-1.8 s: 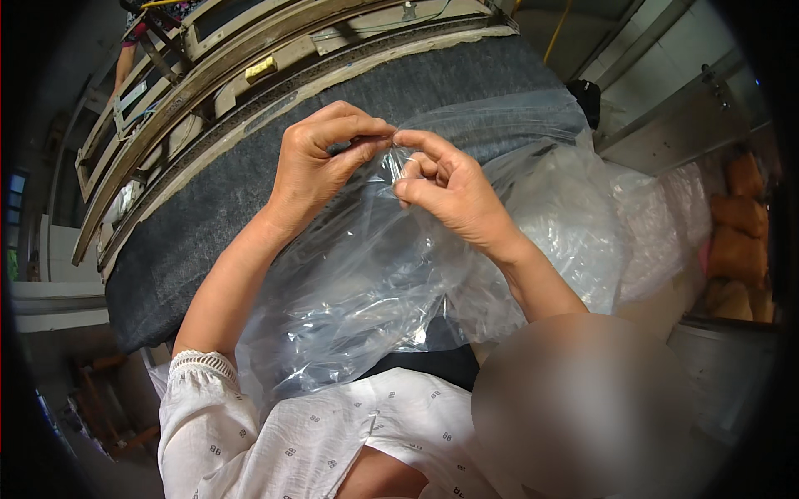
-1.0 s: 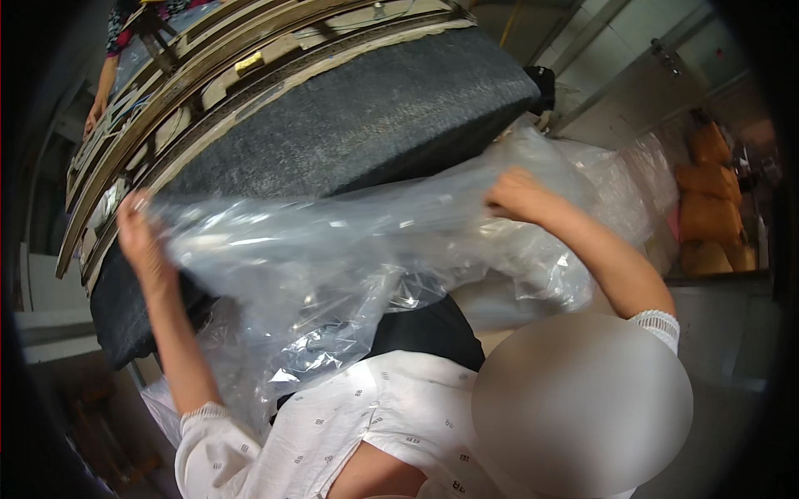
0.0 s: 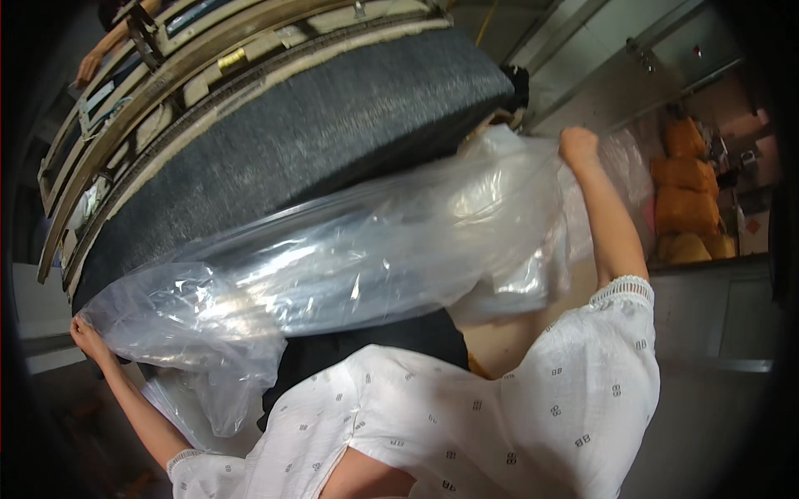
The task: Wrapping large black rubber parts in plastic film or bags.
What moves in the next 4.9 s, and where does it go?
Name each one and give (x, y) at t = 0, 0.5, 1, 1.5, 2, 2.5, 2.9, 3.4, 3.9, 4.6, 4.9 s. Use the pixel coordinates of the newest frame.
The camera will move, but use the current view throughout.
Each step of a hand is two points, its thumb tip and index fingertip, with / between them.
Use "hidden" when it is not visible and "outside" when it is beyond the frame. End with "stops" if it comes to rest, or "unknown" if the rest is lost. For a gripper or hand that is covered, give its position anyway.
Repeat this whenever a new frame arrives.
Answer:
large clear plastic bag: (331, 262) (317, 220) (242, 259) (258, 249) (188, 311) (221, 275) (322, 194) (329, 206) (294, 224) (282, 231) (264, 236)
left hand: (74, 318)/(73, 315) (74, 352)/(74, 355) (70, 322)/(71, 325) (65, 327)/(67, 325) (70, 330)/(71, 332) (69, 322)/(70, 322) (74, 312)/(78, 308) (68, 318)/(66, 319) (78, 346)/(75, 346) (76, 353)/(74, 355) (75, 382)/(74, 379)
right hand: (566, 139)/(568, 139) (454, 59)/(472, 31) (481, 41)/(490, 39) (291, 237)/(292, 242) (242, 277)/(252, 280) (391, 162)/(386, 153) (523, 117)/(509, 104) (569, 51)/(581, 20) (438, 60)/(455, 42) (424, 74)/(425, 70) (368, 53)/(375, 50)

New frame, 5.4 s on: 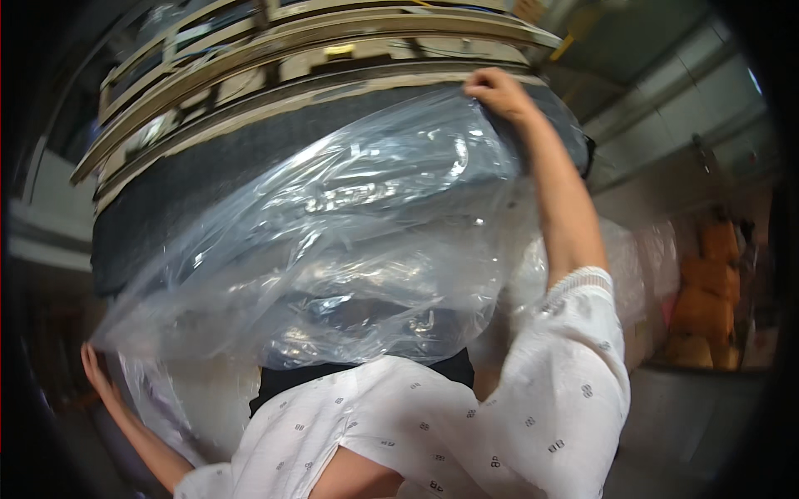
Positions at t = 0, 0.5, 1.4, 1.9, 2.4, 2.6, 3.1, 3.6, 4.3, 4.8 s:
large clear plastic bag: (337, 249) (294, 219) (264, 212) (294, 211) (340, 228) (380, 237) (393, 239) (375, 234) (406, 253) (391, 252)
left hand: (84, 351)/(82, 343) (100, 203)/(99, 201) (90, 210)/(92, 209) (72, 234)/(73, 230) (131, 165)/(133, 156) (259, 139)/(257, 126) (254, 122)/(250, 125) (234, 114)/(229, 116) (454, 308)/(460, 280) (461, 288)/(450, 279)
right hand: (470, 86)/(470, 80) (530, 76)/(531, 76) (537, 65)/(541, 69) (556, 71)/(548, 73) (527, 269)/(535, 251) (497, 267)/(507, 247) (492, 263)/(507, 247) (479, 270)/(494, 246) (515, 287)/(485, 289) (482, 309)/(502, 256)

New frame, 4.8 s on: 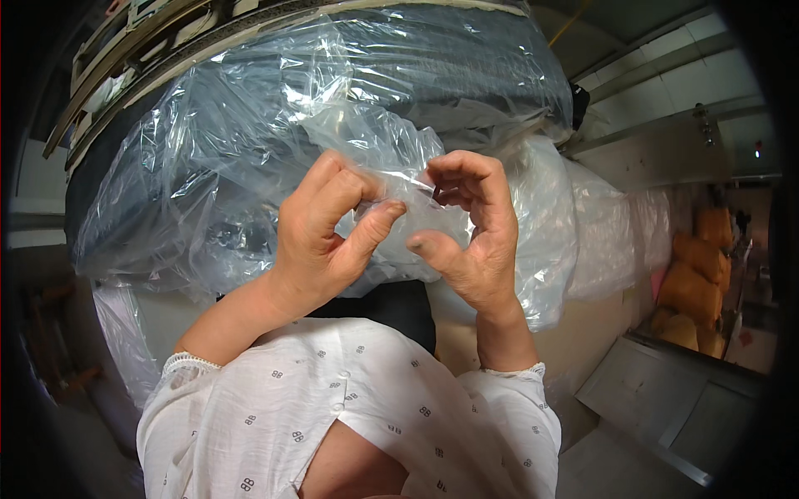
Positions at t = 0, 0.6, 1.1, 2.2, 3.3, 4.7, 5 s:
large clear plastic bag: (300, 162) (281, 146) (268, 148) (300, 141) (312, 130) (322, 128) (354, 127)
left hand: (393, 210)/(377, 198) (369, 211)/(389, 153) (333, 228)/(384, 159) (266, 24)/(265, 27) (288, 5)/(266, 29) (253, 46)/(249, 39) (276, 28)/(270, 24)
right hand: (412, 234)/(444, 169) (429, 164)/(425, 147) (414, 166)/(376, 134) outside outside (555, 59)/(539, 63) (577, 51)/(578, 53)

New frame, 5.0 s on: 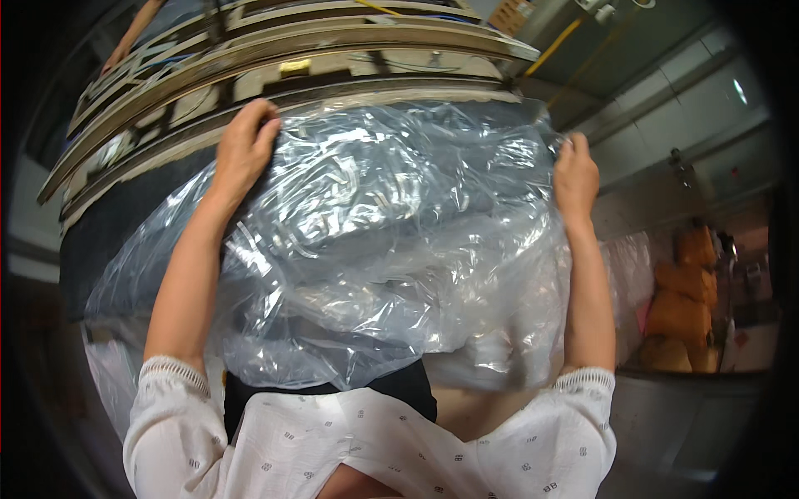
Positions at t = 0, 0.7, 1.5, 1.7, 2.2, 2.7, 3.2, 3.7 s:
large clear plastic bag: (362, 237) (332, 267) (279, 272) (256, 260) (264, 235) (261, 230) (259, 251) (289, 336)
left hand: (280, 121)/(274, 116) (145, 298)/(133, 300) (102, 298)/(108, 293) (93, 212)/(97, 205) (119, 159)/(117, 170) (104, 170)/(107, 181) (80, 237)/(83, 240) (307, 241)/(306, 202)
right hand: (568, 143)/(568, 143) (447, 115)/(459, 120) (407, 73)/(407, 75) (405, 77)/(413, 77) (405, 75)/(419, 76) (431, 67)/(445, 79) (400, 123)/(404, 132) (395, 269)/(410, 260)

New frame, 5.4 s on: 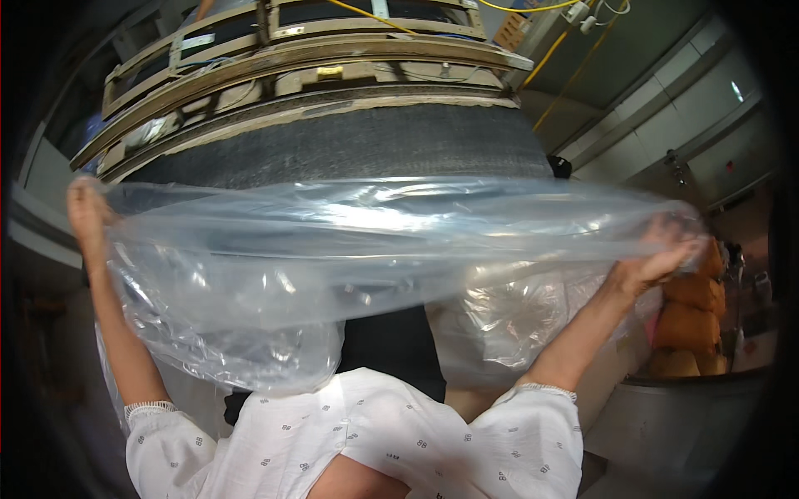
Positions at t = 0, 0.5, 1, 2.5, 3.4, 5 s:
large clear plastic bag: (325, 256) (369, 226) (309, 230) (286, 260) (348, 263) (341, 228)
left hand: (85, 188)/(88, 180) (96, 253)/(94, 248) (83, 208)/(80, 215) (94, 191)/(94, 190) (100, 185)/(100, 181) (76, 245)/(74, 243)
right hand: (696, 240)/(693, 219) (543, 155)/(546, 147) (545, 128)/(538, 128) (432, 270)/(432, 258) (562, 271)/(548, 249) (497, 131)/(507, 123)

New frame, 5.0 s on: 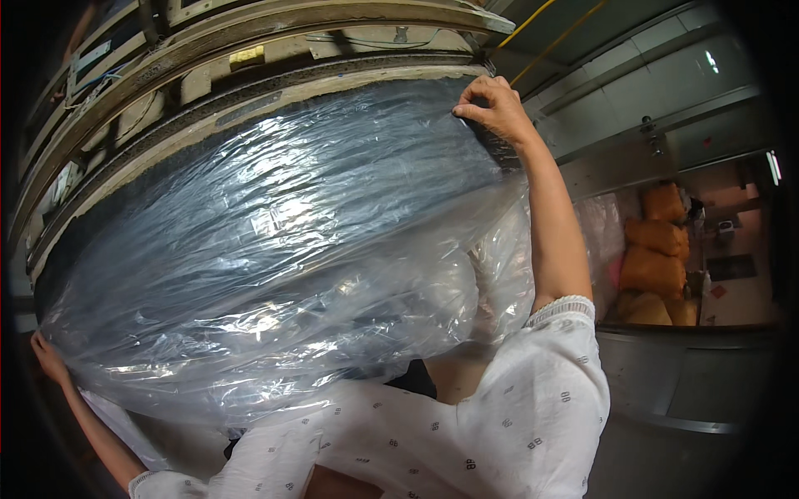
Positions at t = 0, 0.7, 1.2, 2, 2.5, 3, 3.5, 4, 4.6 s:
large clear plastic bag: (287, 249) (297, 277) (214, 274) (194, 260) (206, 249) (278, 249) (319, 231) (297, 251) (306, 298)
right hand: (460, 110)/(470, 98) (430, 95)/(433, 87) (488, 65)/(490, 64) (493, 58)/(502, 63) (473, 60)/(483, 66) (450, 171)/(466, 140) (521, 112)/(526, 112) (471, 90)/(477, 85) (433, 101)/(441, 93)

